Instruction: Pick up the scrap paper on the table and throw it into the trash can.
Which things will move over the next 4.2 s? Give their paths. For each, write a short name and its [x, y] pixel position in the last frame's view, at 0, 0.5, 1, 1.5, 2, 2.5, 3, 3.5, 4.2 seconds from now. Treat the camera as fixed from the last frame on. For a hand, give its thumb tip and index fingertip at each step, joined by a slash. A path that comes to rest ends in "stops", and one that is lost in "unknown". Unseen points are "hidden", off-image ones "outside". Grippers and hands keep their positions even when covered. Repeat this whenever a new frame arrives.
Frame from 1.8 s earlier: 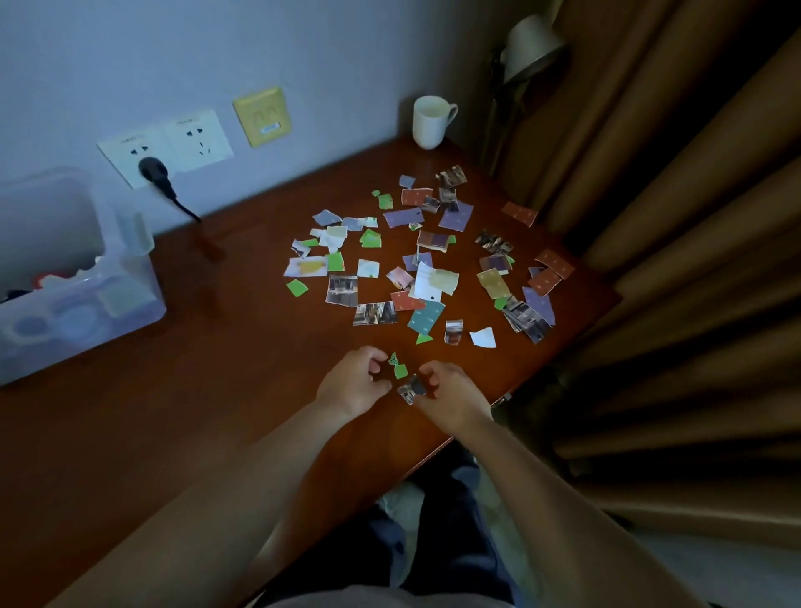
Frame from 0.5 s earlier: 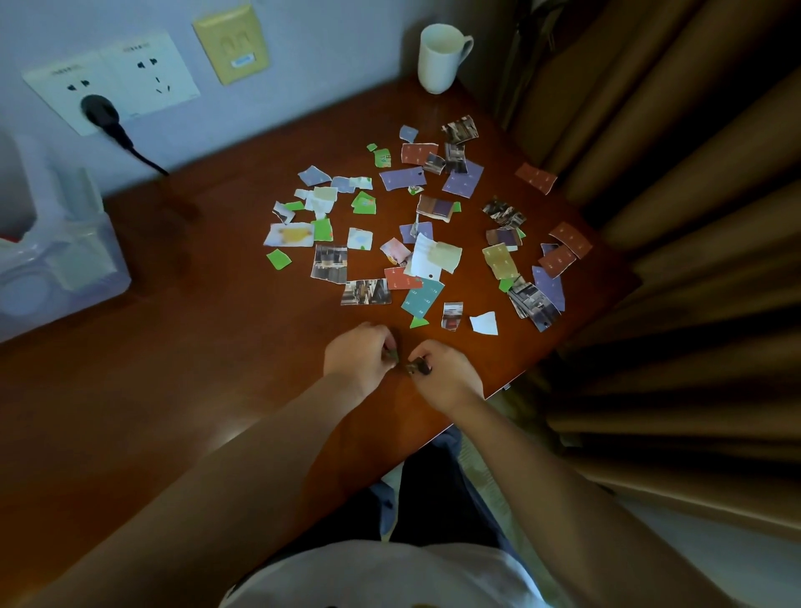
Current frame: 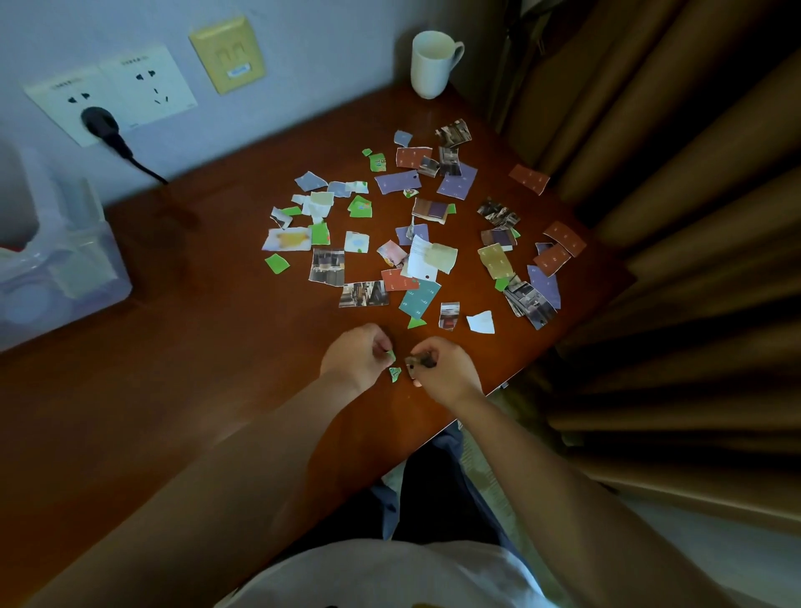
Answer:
handful of green and printed paper scraps: [389, 357] [392, 374] [392, 367] [407, 353] [439, 325] [450, 309] [442, 314] [416, 276] [413, 254]
handful of white, teal and printed paper scraps: [419, 364] [426, 362] [441, 363] [472, 331] [478, 319] [479, 318] [489, 290] [446, 253] [457, 247]
left hand: [393, 352]/[391, 348] [400, 361]/[394, 357] [403, 369]/[400, 360] [416, 352]/[415, 352] [439, 312]/[447, 311] [454, 311]/[441, 292] [428, 292]/[438, 296] [420, 260]/[415, 268] [412, 236]/[416, 248]
right hand: [415, 361]/[412, 351] [416, 351]/[417, 361] [431, 359]/[424, 354] [466, 332]/[461, 320] [474, 326]/[465, 304] [478, 324]/[468, 312] [481, 286]/[482, 275] [454, 259]/[436, 243] [441, 251]/[451, 240]

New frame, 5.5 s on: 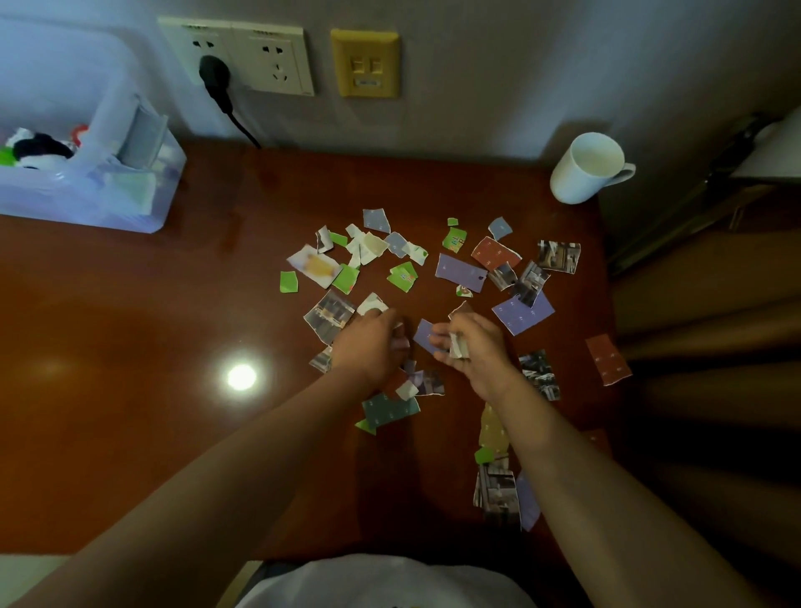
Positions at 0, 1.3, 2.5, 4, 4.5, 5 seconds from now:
handful of green and printed paper scraps: [399, 338] [383, 359] [350, 372] [343, 370] [351, 367] [350, 384]
handful of white, teal and printed paper scraps: [457, 345] [421, 370] [399, 367] [398, 368] [399, 377] [408, 377]
left hand: [404, 340]/[398, 325] [398, 375]/[393, 352] [354, 376]/[360, 368] [337, 357]/[342, 358] [343, 385]/[347, 339] [347, 405]/[341, 362]
right hand: [446, 327]/[442, 321] [404, 391]/[414, 361] [401, 366]/[398, 366] [386, 359]/[396, 357] [395, 378]/[407, 350] [392, 396]/[404, 395]

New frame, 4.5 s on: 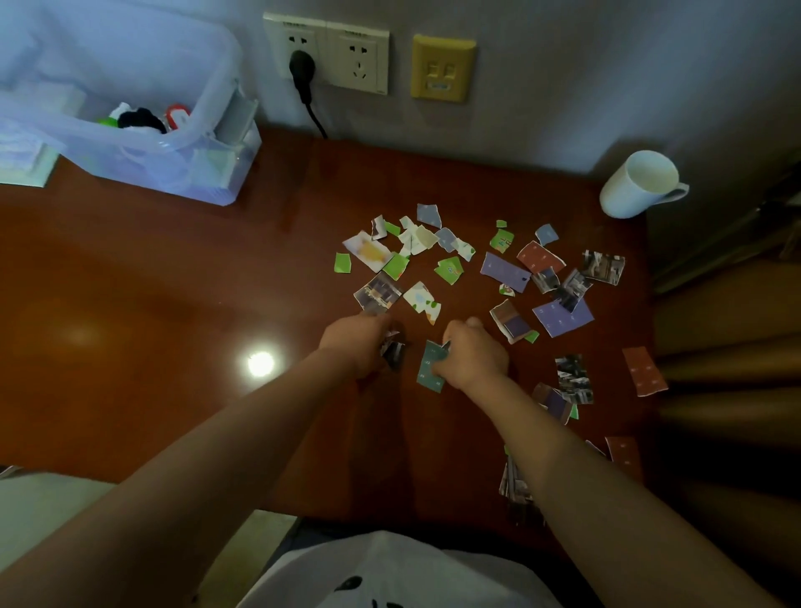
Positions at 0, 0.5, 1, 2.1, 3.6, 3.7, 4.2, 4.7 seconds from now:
handful of green and printed paper scraps: [392, 349] [390, 362] [303, 340] outside outside stops
handful of white, teal and printed paper scraps: [434, 365] [446, 357] [375, 328] outside [43, 417] [46, 430] stops
left hand: [383, 364]/[391, 322] [385, 383]/[382, 343] [313, 358]/[306, 362] outside outside outside outside outside
right hand: [434, 363]/[447, 338] [432, 377]/[446, 375] [355, 370]/[370, 367] outside outside outside outside outside

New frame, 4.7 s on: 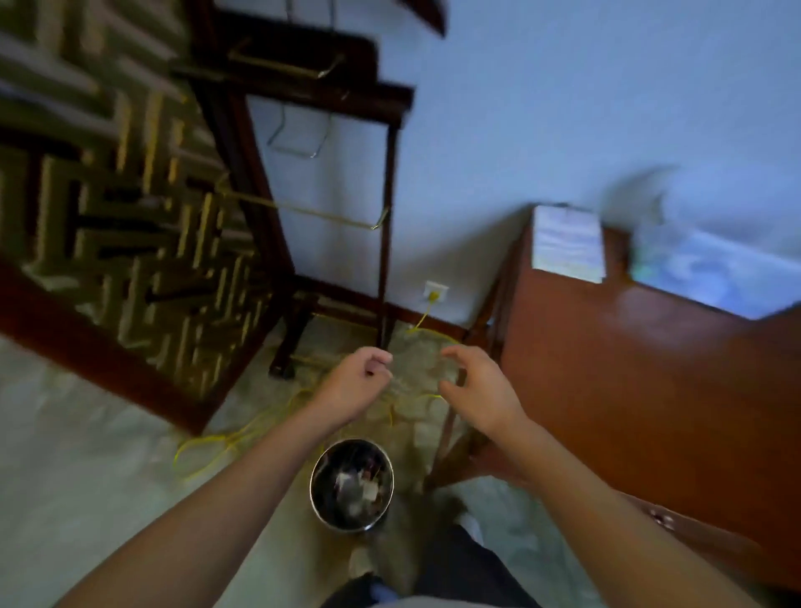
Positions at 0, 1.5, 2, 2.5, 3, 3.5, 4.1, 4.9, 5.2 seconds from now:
left hand: [386, 371]/[393, 360] outside outside outside outside outside outside outside outside
right hand: [439, 381]/[439, 351] outside outside outside outside outside outside outside outside

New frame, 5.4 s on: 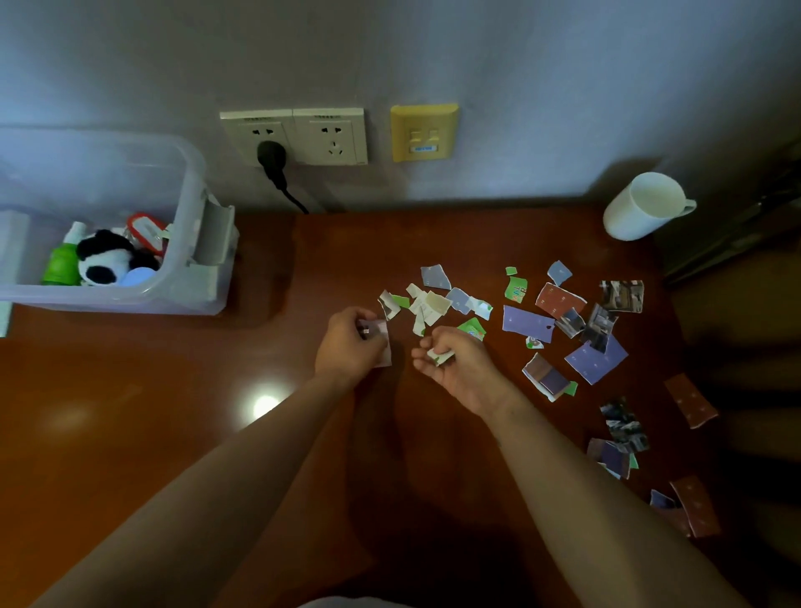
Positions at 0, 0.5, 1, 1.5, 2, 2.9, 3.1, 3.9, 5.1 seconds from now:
handful of grey and green paper scraps: [373, 336] [369, 342] [347, 351] [350, 362] [355, 354] [393, 305] [391, 306] [388, 314] [386, 290]
handful of white paper scraps: [439, 355] [419, 338] [383, 348] [397, 343] [407, 344] [425, 310] [420, 313] [456, 310] [436, 314]
left hand: [380, 332]/[377, 320] [377, 347]/[358, 323] [347, 324]/[354, 327] [343, 324]/[341, 329] [363, 361]/[351, 353] [397, 311]/[394, 299] [397, 310]/[391, 305] [402, 287]/[409, 276] [403, 282]/[393, 285]
right hand: [432, 352]/[427, 334] [406, 338]/[401, 336] [370, 348]/[372, 350] [385, 343]/[376, 335] [393, 348]/[388, 343] [416, 317]/[436, 299] [418, 316]/[427, 306] [453, 304]/[445, 294] [418, 311]/[423, 312]

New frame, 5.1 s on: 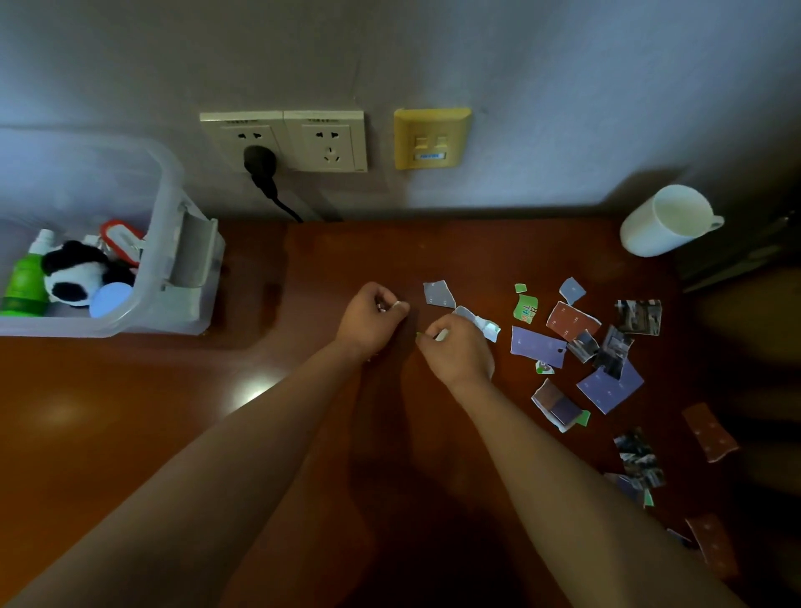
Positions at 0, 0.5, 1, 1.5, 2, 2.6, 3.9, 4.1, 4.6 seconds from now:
handful of grey and green paper scraps: [386, 310] [377, 356] [281, 401] outside outside outside [37, 591] stops
handful of white paper scraps: [439, 336] [457, 345] [387, 362] [160, 508] outside outside [69, 565] stops
left hand: [404, 301]/[393, 304] [388, 348]/[400, 345] [264, 443]/[274, 432] outside outside outside outside outside outside
right hand: [420, 332]/[426, 334] [441, 373]/[429, 383] [316, 482]/[303, 475] outside outside outside outside outside outside

